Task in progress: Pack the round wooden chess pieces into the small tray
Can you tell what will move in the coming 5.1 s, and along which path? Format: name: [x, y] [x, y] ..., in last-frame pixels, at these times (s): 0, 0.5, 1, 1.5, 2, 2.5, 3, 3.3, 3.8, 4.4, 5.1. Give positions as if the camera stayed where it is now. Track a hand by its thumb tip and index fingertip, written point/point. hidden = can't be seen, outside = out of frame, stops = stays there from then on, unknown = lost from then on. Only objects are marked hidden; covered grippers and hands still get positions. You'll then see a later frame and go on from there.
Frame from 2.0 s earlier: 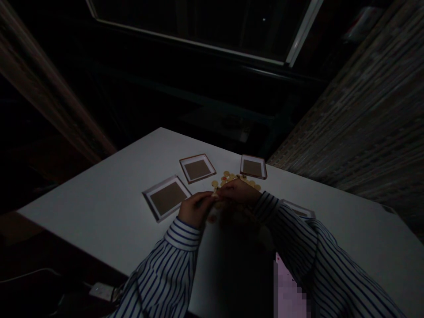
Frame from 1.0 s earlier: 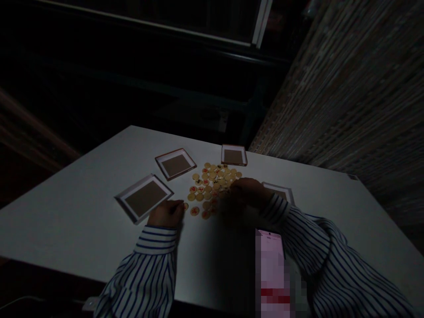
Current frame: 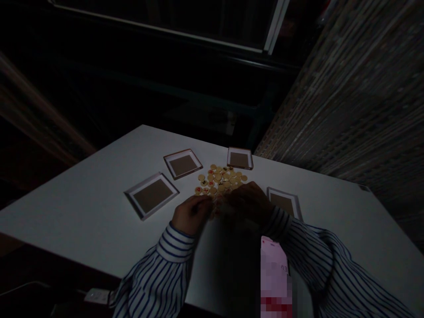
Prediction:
round wooden chess piece with dark character: [213, 201] [219, 209] [217, 211] [233, 204] [262, 202] [272, 202] hidden hidden hidden hidden hidden
round wooden chess piece: hidden [227, 209] [227, 211] [269, 194] [289, 194] [277, 198] hidden hidden hidden hidden hidden
left hand: [209, 203]/[211, 199] [219, 217]/[220, 205] [219, 217]/[218, 207] [237, 213]/[231, 201] [266, 211]/[259, 197] [273, 207]/[271, 202] [267, 200]/[267, 200] stops
right hand: [232, 202]/[228, 199] [232, 223]/[222, 218] [232, 220]/[228, 212] [271, 201]/[267, 192] [291, 198]/[285, 192] [279, 203]/[273, 200] [272, 203]/[266, 196] [272, 204]/[266, 198] [271, 207]/[266, 203] [272, 206]/[266, 200] [273, 204]/[268, 199]

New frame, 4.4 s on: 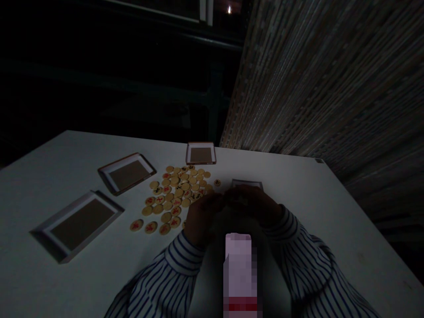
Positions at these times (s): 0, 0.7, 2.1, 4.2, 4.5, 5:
left hand: [225, 199]/[226, 198] [226, 200]/[228, 196] [231, 214]/[237, 209] stops
right hand: [230, 205]/[224, 200] [231, 202]/[226, 197] [239, 203]/[240, 201] unknown

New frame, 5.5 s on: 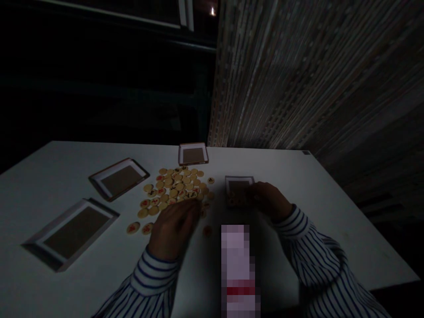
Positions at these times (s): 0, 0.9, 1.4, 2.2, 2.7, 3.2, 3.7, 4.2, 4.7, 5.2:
round wooden chess piece: hidden hidden hidden [189, 216] [187, 215] [193, 212] [208, 206] [227, 198] [228, 200] hidden
left hand: [195, 212]/[198, 203] [170, 211]/[172, 206] [157, 210]/[160, 206] [181, 217]/[186, 215] [180, 217]/[185, 212] [186, 215]/[190, 207] [206, 212]/[209, 208] [229, 195]/[231, 193] [228, 200]/[230, 197] [227, 209]/[233, 202]
right hand: [248, 196]/[245, 194] [253, 204]/[249, 200] [254, 203]/[250, 199] [205, 218]/[201, 209] [202, 219]/[195, 207] [202, 217]/[201, 212] [211, 219]/[207, 210] [233, 203]/[229, 193] [243, 193]/[239, 189] [237, 198]/[237, 195]

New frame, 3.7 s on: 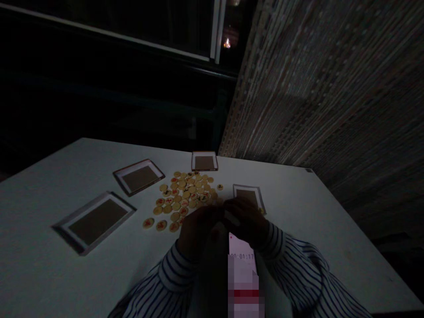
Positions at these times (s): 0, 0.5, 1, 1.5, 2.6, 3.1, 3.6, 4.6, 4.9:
round wooden chess piece: [221, 208] [238, 202] [237, 206] hidden hidden hidden hidden hidden hidden
left hand: [220, 212]/[221, 210] [240, 199]/[241, 198] [237, 206]/[239, 203] [234, 215]/[240, 209] [234, 214]/[240, 210] [235, 215]/[242, 210] [235, 213]/[241, 210] [204, 201]/[205, 198] [213, 209]/[213, 203]
right hand: [224, 219]/[220, 210] [243, 207]/[241, 197] [251, 201]/[247, 197] [244, 205]/[244, 203] [246, 206]/[246, 206] [246, 207]/[245, 206] [247, 206]/[245, 205] [246, 201]/[243, 199] [234, 206]/[230, 203]

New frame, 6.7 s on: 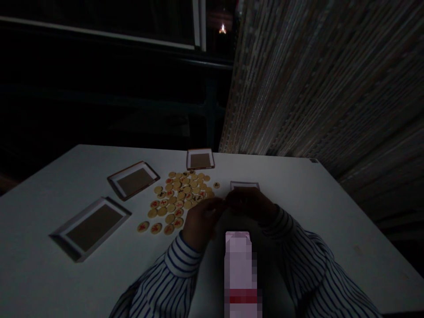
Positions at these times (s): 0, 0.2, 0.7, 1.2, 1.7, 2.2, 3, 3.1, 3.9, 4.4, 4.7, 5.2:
round wooden chess piece: [224, 201] [228, 201] [230, 201] [233, 201] [235, 201] [235, 202] [234, 204] [234, 204] hidden hidden hidden hidden
left hand: [223, 207]/[224, 202] [227, 205]/[227, 204] [235, 201]/[237, 201] [240, 197]/[241, 197] [235, 203]/[235, 199] [235, 212]/[238, 206] stops
right hand: [229, 204]/[226, 203] [233, 204]/[229, 205] [242, 205]/[234, 200] [244, 204]/[239, 195] [252, 198]/[248, 195] [253, 200]/[251, 199] [252, 202]/[252, 202] [252, 203]/[252, 202] [255, 203]/[254, 201] [254, 206]/[255, 208] [255, 206]/[255, 208] [258, 206]/[259, 205]

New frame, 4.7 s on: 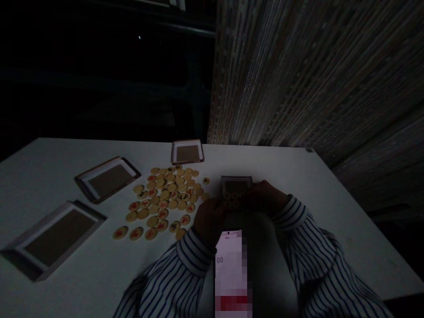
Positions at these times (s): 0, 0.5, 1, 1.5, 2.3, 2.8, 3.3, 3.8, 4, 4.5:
left hand: [223, 210]/[228, 206] [223, 210]/[227, 206] [225, 208]/[227, 204] [173, 199]/[173, 194] [92, 223]/[96, 219] [133, 214]/[139, 209] [132, 217]/[138, 211] [134, 217]/[139, 211] [137, 219]/[142, 213] [168, 235]/[171, 222]
right hand: [247, 203]/[247, 204] [250, 203]/[251, 201] [258, 195]/[256, 196] [251, 190]/[248, 189] [231, 203]/[227, 200] [193, 202]/[194, 201] [186, 201]/[191, 200] [201, 210]/[203, 208] [204, 214]/[204, 210] [186, 223]/[185, 216]

